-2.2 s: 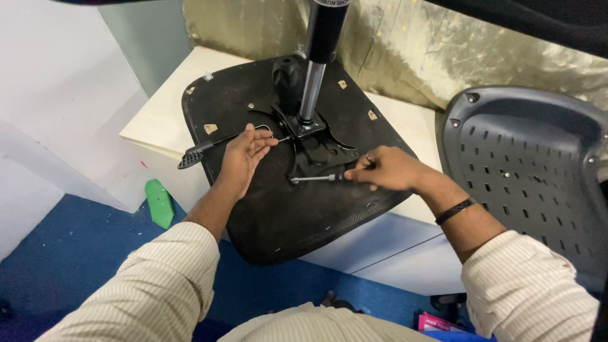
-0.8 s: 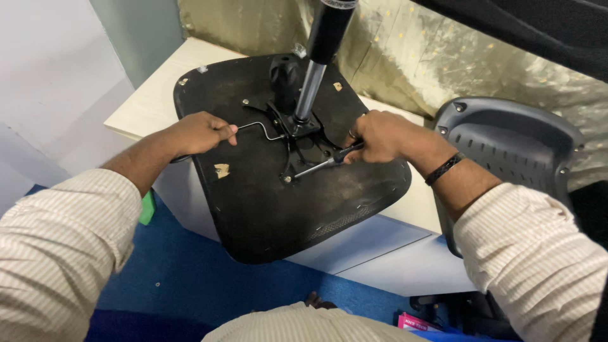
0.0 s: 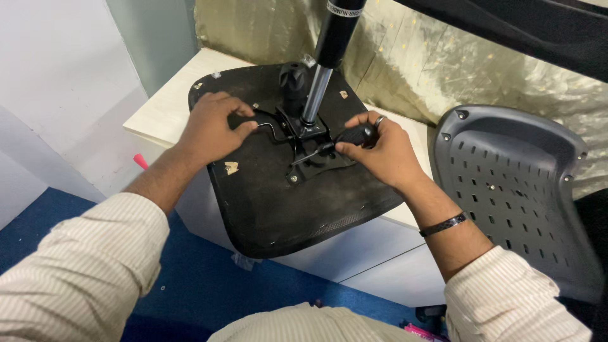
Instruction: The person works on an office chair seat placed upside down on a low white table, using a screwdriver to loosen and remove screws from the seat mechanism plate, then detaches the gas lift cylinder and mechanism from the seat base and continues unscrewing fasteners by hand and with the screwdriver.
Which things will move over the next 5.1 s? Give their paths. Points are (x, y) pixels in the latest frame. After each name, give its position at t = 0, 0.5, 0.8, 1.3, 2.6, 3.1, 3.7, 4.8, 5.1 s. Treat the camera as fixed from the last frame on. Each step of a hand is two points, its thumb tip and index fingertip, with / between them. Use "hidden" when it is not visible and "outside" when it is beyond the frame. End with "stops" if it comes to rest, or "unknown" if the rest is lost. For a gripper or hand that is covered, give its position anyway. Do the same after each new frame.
black-handled screwdriver: (334, 145) (311, 132) (306, 132) (300, 132) (304, 138) (312, 141) (369, 188) (351, 148) (349, 145)
left hand: (253, 130)/(249, 118) (308, 155)/(310, 138) (302, 153)/(303, 141) (305, 158)/(301, 145) (314, 159)/(308, 142) (318, 160)/(317, 139) (301, 157)/(284, 161) (281, 169)/(269, 174) (238, 193)/(206, 187)
right hand: (339, 149)/(348, 130) (309, 127)/(318, 93) (305, 125)/(313, 90) (296, 133)/(290, 96) (309, 136)/(301, 110) (322, 138)/(306, 117) (381, 191)/(383, 184) (343, 157)/(354, 157) (340, 155)/(357, 151)

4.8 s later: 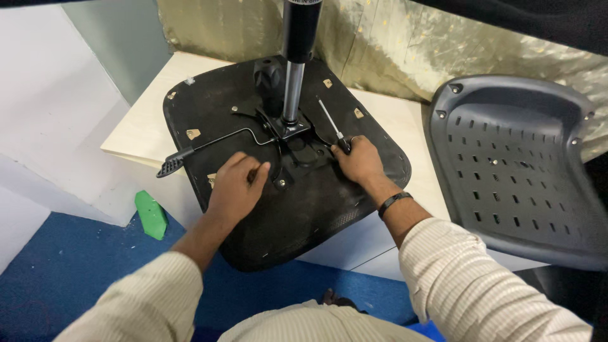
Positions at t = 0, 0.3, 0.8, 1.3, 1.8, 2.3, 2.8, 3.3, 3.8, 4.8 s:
black-handled screwdriver: (340, 137) (339, 135) (340, 135) (345, 134) (339, 151) (290, 128) (268, 130) (257, 137) (265, 139) (266, 147)
left hand: (268, 167)/(256, 175) (228, 197)/(195, 194) (226, 194)/(203, 190) (230, 190)/(196, 182) (279, 189)/(277, 169) (282, 187)/(275, 176) (274, 174)/(278, 166) (276, 170)/(278, 163) (275, 173)/(277, 167) (276, 172)/(277, 168)
right hand: (332, 147)/(345, 146) (330, 146)/(348, 139) (331, 147)/(348, 142) (338, 146)/(353, 143) (349, 156)/(361, 134) (287, 124)/(298, 79) (264, 131)/(259, 87) (251, 134)/(237, 95) (246, 130)/(242, 114) (245, 138)/(244, 129)

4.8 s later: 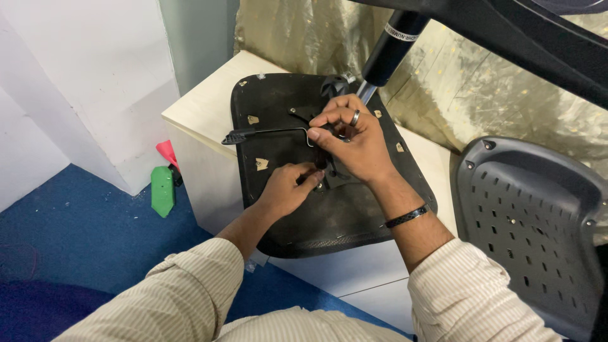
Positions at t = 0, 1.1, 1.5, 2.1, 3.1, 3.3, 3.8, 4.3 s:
left hand: (321, 174)/(320, 171) (309, 176)/(317, 166) (309, 177)/(317, 166) stops
right hand: (314, 135)/(315, 127) (332, 123)/(333, 110) (335, 115)/(333, 112) (339, 113)/(340, 108) (335, 112)/(332, 106) (338, 107)/(331, 110) (335, 111)/(328, 107) (340, 109)/(341, 106)

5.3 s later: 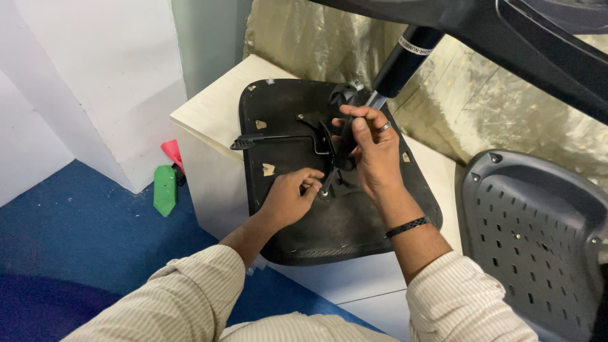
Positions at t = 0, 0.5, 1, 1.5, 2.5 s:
left hand: (317, 187)/(320, 175) (317, 186)/(321, 175) (312, 185)/(319, 176) (334, 174)/(334, 151) (347, 161)/(328, 146)
right hand: (359, 121)/(355, 113) (360, 117)/(353, 114) (346, 127)/(348, 118) (341, 126)/(334, 122) (334, 132)/(331, 118)

